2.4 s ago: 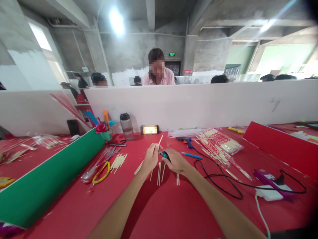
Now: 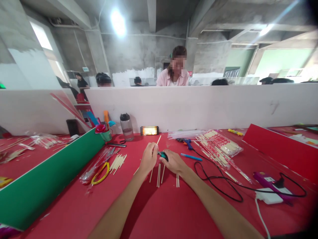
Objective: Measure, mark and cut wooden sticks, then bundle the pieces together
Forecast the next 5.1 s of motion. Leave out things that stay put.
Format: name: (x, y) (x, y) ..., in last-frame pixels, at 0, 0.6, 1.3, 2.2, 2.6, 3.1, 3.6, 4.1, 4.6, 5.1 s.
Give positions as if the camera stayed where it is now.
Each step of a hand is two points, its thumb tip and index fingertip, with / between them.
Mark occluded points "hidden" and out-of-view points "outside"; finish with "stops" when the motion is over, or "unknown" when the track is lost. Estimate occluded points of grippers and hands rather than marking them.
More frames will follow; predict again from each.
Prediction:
teal-handled cutting pliers: (163, 155) (164, 154) (179, 154) (187, 154) stops
thin wooden stick: (157, 145) (155, 143) (152, 146) (151, 141) (137, 149) (131, 155) (124, 161) (128, 163) stops
short wooden stick piece: hidden hidden (154, 166) (159, 156) (162, 153) stops
left hand: (157, 146)/(158, 152) (155, 144)/(156, 149) (153, 143)/(153, 147) (151, 144)/(153, 146) (139, 152)/(137, 153) unknown
right hand: (160, 158)/(163, 156) (161, 156)/(165, 156) (176, 157)/(182, 152) (160, 162)/(161, 164) (164, 159)/(165, 160) (166, 158)/(166, 159) (164, 158)/(165, 159) (163, 160)/(163, 161) (164, 161)/(165, 163) (163, 161)/(164, 163)

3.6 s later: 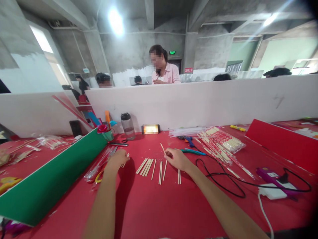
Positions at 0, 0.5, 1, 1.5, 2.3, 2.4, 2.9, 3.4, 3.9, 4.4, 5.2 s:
teal-handled cutting pliers: (188, 151) (188, 151) (188, 151) (188, 151) (182, 153) (182, 153) (182, 153) (177, 148) (170, 150) stops
short wooden stick piece: (163, 150) (162, 152) (162, 153) (162, 152) (158, 150) (158, 150) (159, 149) (155, 147) (158, 149) stops
left hand: (131, 155)/(126, 156) (159, 148)/(160, 145) (157, 148)/(158, 149) (158, 148)/(159, 147) (160, 147)/(159, 151) (160, 147)/(159, 151) (161, 148)/(159, 152) (157, 144)/(160, 147) (160, 146)/(162, 149) (162, 147)/(164, 151) (161, 148)/(163, 152)
right hand: (166, 156)/(166, 157) (164, 158)/(165, 158) (165, 159)/(166, 161) (164, 158)/(166, 161) (179, 157)/(184, 151) (179, 156)/(185, 151) (182, 155)/(185, 152) (177, 142)/(174, 146) (167, 154)/(166, 150) (168, 154)/(166, 157) (169, 154)/(165, 154)

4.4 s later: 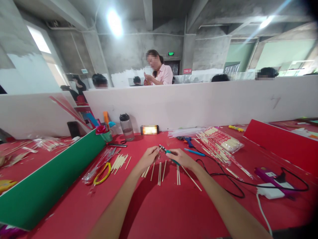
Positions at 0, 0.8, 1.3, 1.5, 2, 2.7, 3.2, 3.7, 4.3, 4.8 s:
right hand: (167, 154)/(165, 157) (168, 154)/(164, 155) (168, 155)/(166, 154) (168, 155)/(165, 153) (167, 155)/(168, 155) (168, 153)/(167, 148) (169, 154)/(168, 145) (169, 153)/(168, 144) stops

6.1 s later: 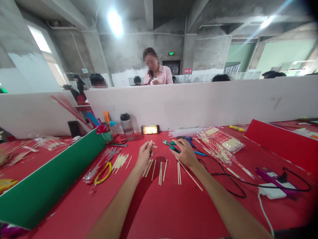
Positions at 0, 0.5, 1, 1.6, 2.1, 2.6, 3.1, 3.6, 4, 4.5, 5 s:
teal-handled cutting pliers: (172, 145) (171, 148) (172, 148) (172, 147) (172, 148) (172, 147) (177, 143) (171, 154) (172, 150) (173, 149) (173, 148)
short wooden stick piece: (151, 146) (159, 148) (159, 148) (159, 148) (159, 148) (160, 148) (157, 146) (159, 147) stops
left hand: (153, 142)/(155, 145) (162, 147)/(163, 147) (163, 148)/(163, 148) (162, 147)/(163, 147) (162, 147)/(163, 148) (162, 147)/(163, 148) (160, 145)/(160, 147) (162, 147)/(163, 148) (163, 148)/(164, 149) stops
right hand: (173, 150)/(171, 141) (171, 151)/(170, 142) (173, 151)/(171, 143) (172, 151)/(171, 142) (173, 151)/(171, 143) (174, 151)/(172, 144) (176, 146)/(173, 146) (174, 150)/(169, 154) (170, 154)/(167, 147) (173, 152)/(169, 142) (174, 151)/(170, 143)

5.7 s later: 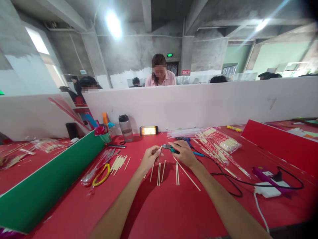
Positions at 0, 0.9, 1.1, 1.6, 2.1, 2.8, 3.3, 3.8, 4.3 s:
teal-handled cutting pliers: (171, 149) (172, 150) (172, 149) (172, 149) (172, 149) (173, 149) (172, 149) (177, 149) (184, 158)
short wooden stick piece: (159, 150) (156, 148) (158, 149) (159, 149) (159, 150) (159, 151) (158, 150) (157, 153) (161, 161)
right hand: (173, 151)/(168, 144) (173, 152)/(169, 144) (173, 152)/(169, 143) (173, 151)/(169, 144) (173, 152)/(169, 144) (174, 152)/(169, 146) (173, 152)/(169, 145) (174, 149)/(176, 150) (178, 156)/(181, 152)

